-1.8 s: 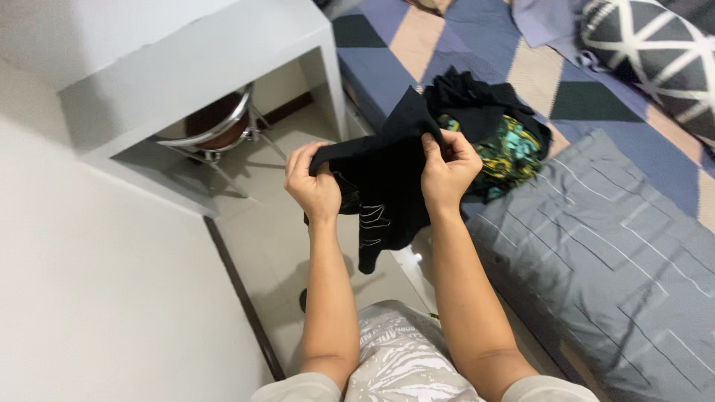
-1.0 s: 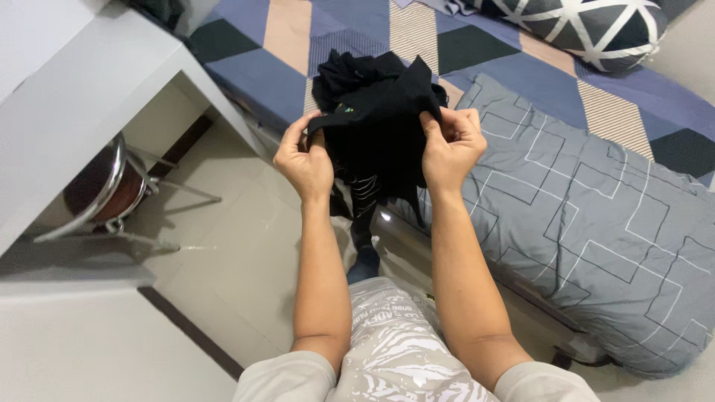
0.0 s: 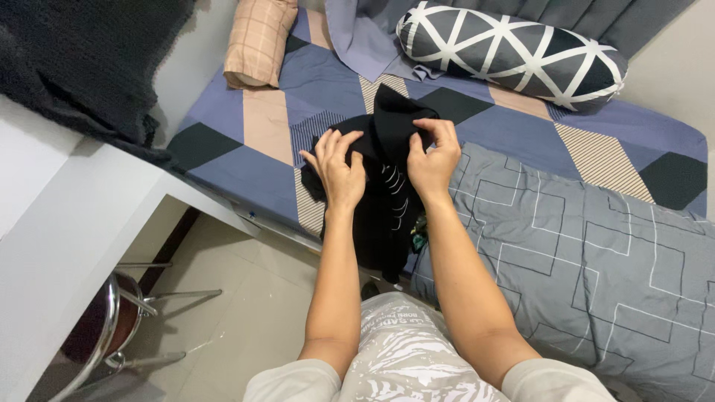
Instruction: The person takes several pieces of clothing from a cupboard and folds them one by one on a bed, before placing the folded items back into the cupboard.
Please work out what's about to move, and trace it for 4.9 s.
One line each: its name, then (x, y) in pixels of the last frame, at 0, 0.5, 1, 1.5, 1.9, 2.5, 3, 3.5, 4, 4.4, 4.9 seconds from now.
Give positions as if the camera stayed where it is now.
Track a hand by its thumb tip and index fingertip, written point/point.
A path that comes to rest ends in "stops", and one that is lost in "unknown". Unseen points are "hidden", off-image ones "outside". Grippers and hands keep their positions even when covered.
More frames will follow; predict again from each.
black T-shirt with white print: (383, 184) (378, 187) (375, 200) stops
left hand: (358, 153)/(362, 135) (372, 151)/(370, 126) (370, 151)/(363, 129) (359, 232)/(344, 205) (294, 282)/(273, 258) (115, 268)/(66, 250) outside outside outside outside outside
right hand: (415, 136)/(418, 125) (396, 141)/(406, 114) (391, 145)/(398, 118) (379, 231)/(387, 197) (321, 266)/(322, 230) (162, 240)/(148, 202) (12, 160)/outside outside outside outside outside

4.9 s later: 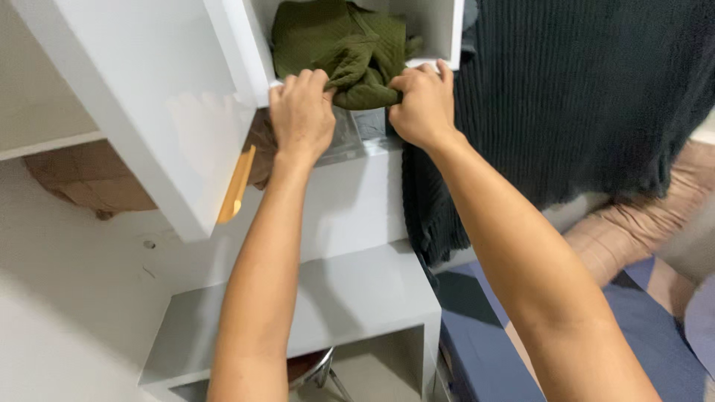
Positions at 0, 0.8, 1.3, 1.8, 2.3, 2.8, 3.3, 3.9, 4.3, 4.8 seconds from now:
olive green shorts: (344, 54) (393, 175) outside hidden hidden hidden hidden hidden hidden hidden
left hand: (328, 90)/(324, 86) (351, 186)/(340, 176) (408, 279)/(392, 279) outside outside unknown
right hand: (403, 105)/(392, 91) (466, 195)/(445, 175) (558, 303)/(550, 289) outside unknown

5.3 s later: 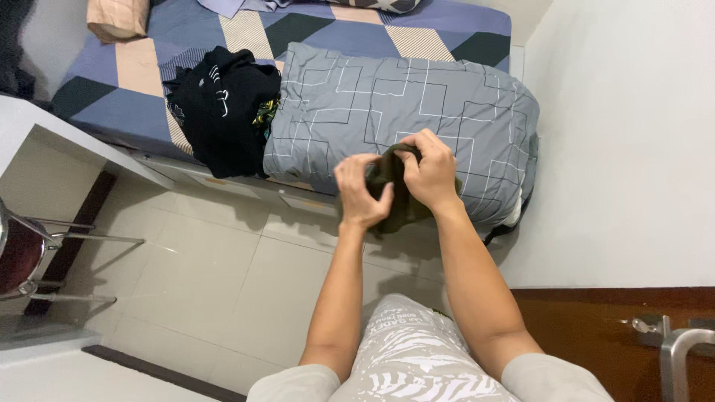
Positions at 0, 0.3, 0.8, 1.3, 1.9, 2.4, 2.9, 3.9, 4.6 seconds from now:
olive green shorts: (397, 192) (391, 183) (357, 172) (372, 144) (416, 112) (421, 109) (419, 127) (428, 123) (426, 122)
left hand: (388, 179)/(372, 156) (367, 174)/(363, 158) (302, 117)/(301, 111) (318, 94)/(307, 87) (372, 51)/(376, 44) (391, 37)/(382, 33) (400, 85)/(396, 91) (421, 89)/(420, 71) (419, 85)/(418, 71)
right hand: (403, 150)/(405, 146) (392, 134)/(396, 130) (397, 151)/(399, 138) (429, 119)/(429, 110) (488, 58)/(487, 50) (487, 51)/(502, 40) (452, 96)/(474, 92) (493, 73)/(510, 61) (476, 102)/(503, 91)

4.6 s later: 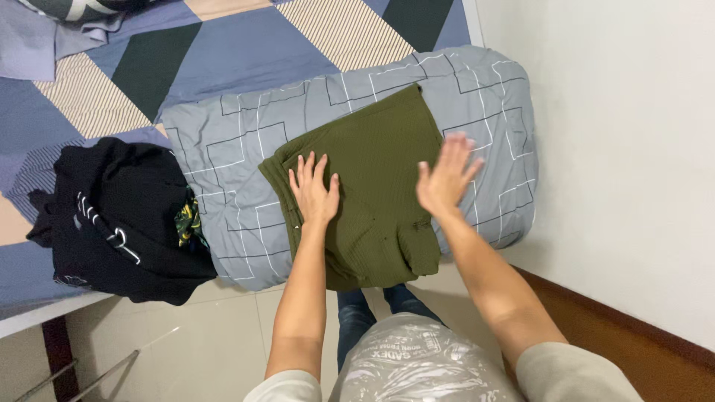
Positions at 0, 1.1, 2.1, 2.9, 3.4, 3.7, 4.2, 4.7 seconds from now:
olive green shorts: (366, 190) (366, 190) (366, 190) (360, 202) (339, 229) (330, 238) (328, 226) (356, 206)
left hand: (335, 176)/(324, 156) (284, 186)/(260, 176) (321, 199)/(302, 174) (301, 280)/(288, 265) (290, 301)/(285, 279) (284, 334)/(280, 301) (276, 264)/(263, 256) (270, 209)/(257, 207)
right hand: (421, 165)/(452, 136) (362, 164)/(369, 131) (393, 196)/(396, 161) (312, 295)/(322, 277) (289, 329)/(301, 300) (313, 320)/(314, 303) (355, 299)/(361, 282) (413, 193)/(417, 186)

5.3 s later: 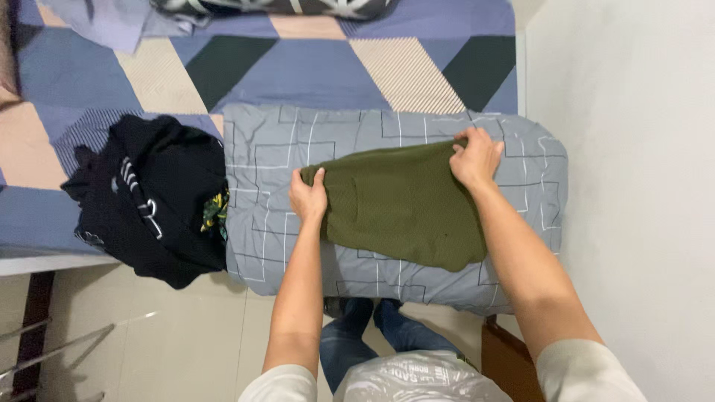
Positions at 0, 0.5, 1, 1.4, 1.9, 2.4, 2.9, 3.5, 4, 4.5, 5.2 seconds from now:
left hand: (321, 170)/(304, 171) (366, 184)/(360, 158) (366, 187)/(357, 161) (365, 187)/(355, 160) (364, 191)/(345, 166) (448, 262)/(445, 249) (439, 266)/(437, 254) (440, 272)/(438, 257) (447, 270)/(434, 250) (444, 278)/(445, 246) (432, 255)/(432, 232)
right hand: (460, 149)/(459, 141) (427, 153)/(445, 131) (425, 181)/(436, 150) (411, 192)/(434, 157) (480, 219)/(488, 204) (466, 255)/(478, 253) (467, 246)/(472, 236) (465, 258)/(478, 243) (459, 255)/(473, 239) (479, 254)/(483, 251) (455, 243)/(478, 215)

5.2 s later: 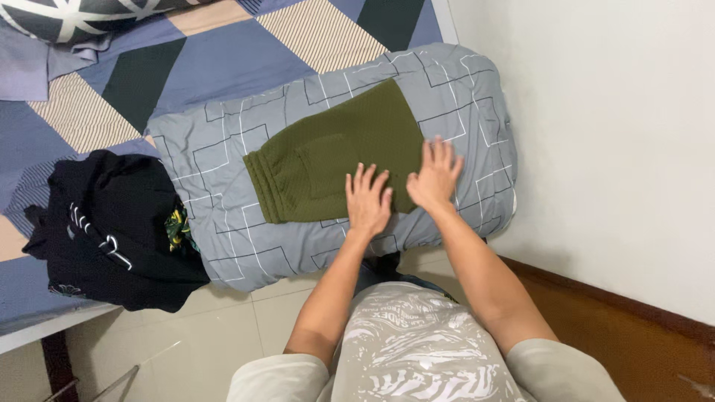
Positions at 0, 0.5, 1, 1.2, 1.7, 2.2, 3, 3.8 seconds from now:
olive green shorts: (338, 156) (338, 156) (338, 156) (338, 156) (338, 156) (335, 163) (350, 241) (327, 225)
left hand: (392, 193)/(386, 172) (310, 175)/(295, 153) (288, 157)/(273, 134) (289, 156)/(273, 132) (292, 159)/(272, 135) (327, 201)/(292, 222) (368, 315)/(354, 306) (316, 295)/(309, 290)
right hand: (412, 176)/(425, 143) (363, 161)/(381, 125) (296, 154)/(292, 122) (336, 117)/(346, 86) (347, 141)/(349, 108) (387, 153)/(407, 120) (418, 203)/(410, 184) (382, 197)/(360, 187)

